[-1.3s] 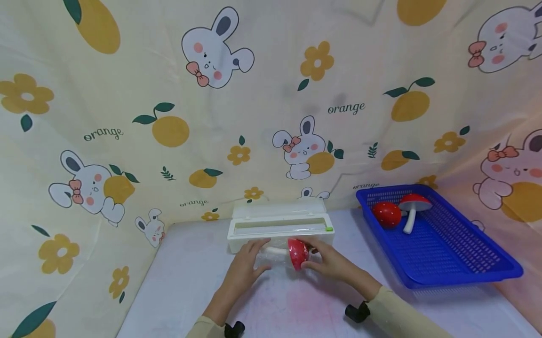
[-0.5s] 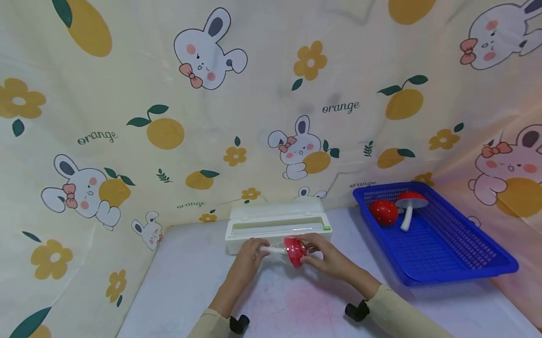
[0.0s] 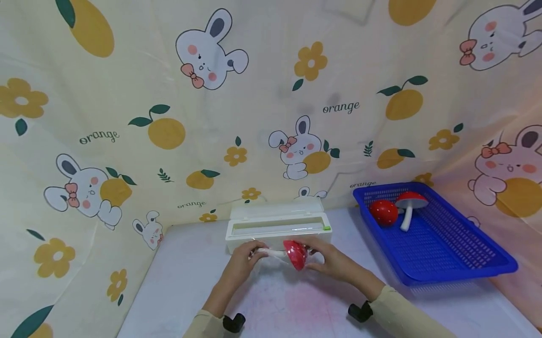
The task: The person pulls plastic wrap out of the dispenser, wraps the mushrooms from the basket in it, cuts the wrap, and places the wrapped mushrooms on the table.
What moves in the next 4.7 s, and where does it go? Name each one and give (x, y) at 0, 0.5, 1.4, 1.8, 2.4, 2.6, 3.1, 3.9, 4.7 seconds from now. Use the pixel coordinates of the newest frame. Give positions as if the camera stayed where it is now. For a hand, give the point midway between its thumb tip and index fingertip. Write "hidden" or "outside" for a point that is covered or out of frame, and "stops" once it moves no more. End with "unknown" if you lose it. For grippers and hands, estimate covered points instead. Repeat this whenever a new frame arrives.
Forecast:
clear plastic wrap sheet: (279, 251) (274, 253) (278, 258) (283, 259) (302, 257) stops
left hand: (274, 252) (271, 261) (271, 265) (271, 260) (303, 236) (313, 231) (324, 227) (333, 229) (331, 230)
right hand: (304, 253) (304, 258) (301, 262) (310, 253) (332, 228) (329, 227) stops

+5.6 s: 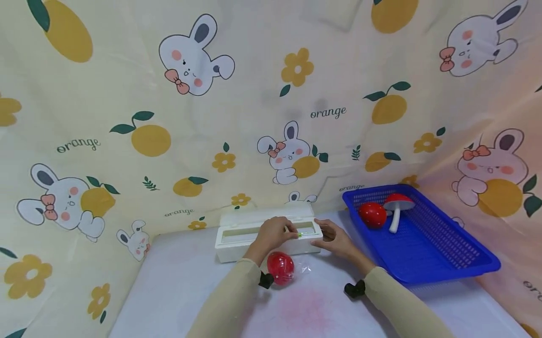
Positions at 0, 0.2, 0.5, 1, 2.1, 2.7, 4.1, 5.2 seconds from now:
clear plastic wrap sheet: (294, 266) (294, 266) (294, 266) (294, 266) (267, 265) (265, 268) (271, 272) (265, 271)
green slide cutter: (299, 235) (291, 235) (266, 238) (222, 243) hidden (220, 242) stops
left hand: (302, 235) (294, 236) (270, 239) (226, 244) (236, 246) (246, 267) (268, 266) (264, 265)
right hand: (317, 231) (318, 231) (317, 231) (317, 231) (316, 231) (311, 254) (295, 263) (293, 262)

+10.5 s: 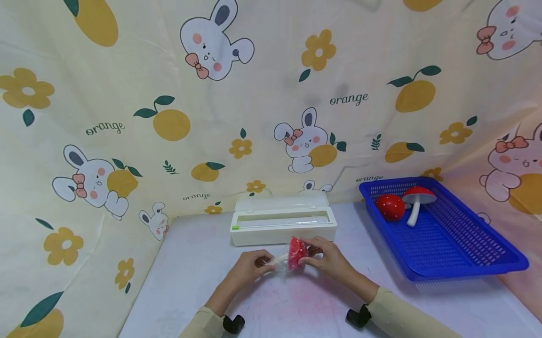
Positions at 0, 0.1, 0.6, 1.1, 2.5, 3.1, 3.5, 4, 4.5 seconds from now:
red-capped toy mushroom: (292, 255) (291, 255) (277, 258) (253, 251) (214, 227) (219, 227) (220, 228) (211, 229) (205, 221)
clear plastic wrap sheet: (289, 258) (288, 258) (275, 260) (251, 252) (214, 229) (219, 228) (220, 229) (211, 230) (209, 231)
left hand: (281, 265) (280, 265) (264, 265) (241, 259) (211, 240) (219, 239) (218, 241) (208, 235) (231, 225)
right hand: (305, 250) (305, 250) (307, 250) (318, 237) (320, 216) (318, 217) (319, 217) (322, 211) (323, 211)

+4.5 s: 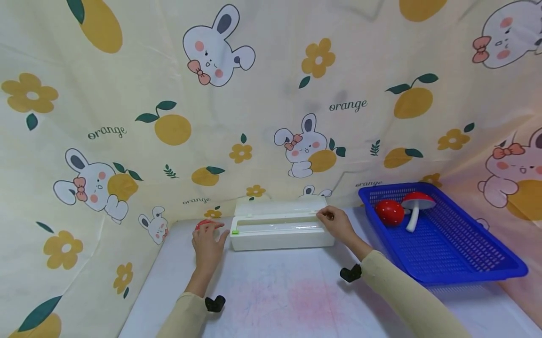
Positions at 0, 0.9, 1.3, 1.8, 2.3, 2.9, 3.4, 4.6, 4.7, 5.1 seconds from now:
red-capped toy mushroom: (205, 224) (205, 235) stops
clear plastic wrap sheet: (278, 226) (280, 225) (280, 223) (280, 223) (280, 221) (280, 218) (281, 212) (279, 200) stops
left hand: (230, 229) (249, 227) (249, 223) (249, 224) (248, 221) (246, 215) (245, 207) (239, 186) (239, 185) (238, 178)
right hand: (322, 215) (323, 216) (323, 217) (323, 218) (323, 215) (326, 209) (328, 202) (330, 180) (330, 178) (331, 171)

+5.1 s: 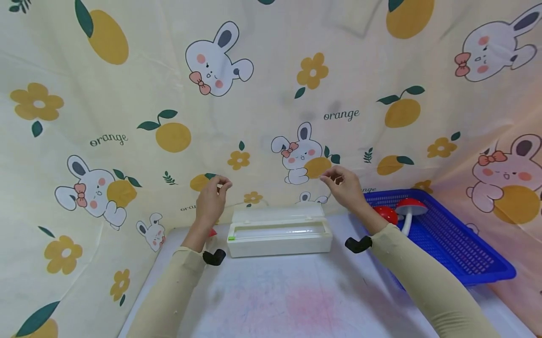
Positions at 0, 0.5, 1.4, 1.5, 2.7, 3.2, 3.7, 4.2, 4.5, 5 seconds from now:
clear plastic wrap sheet: (276, 202) (276, 202) (279, 217) (279, 222) (283, 270) (284, 279) stops
left hand: (236, 183) (234, 183) (232, 217) (232, 224) (242, 297) (246, 304) (248, 303) (251, 296) stops
right hand: (327, 177) (328, 177) (334, 205) (335, 213) (339, 289) (337, 301) (336, 306) (335, 303) (334, 299) (342, 269)

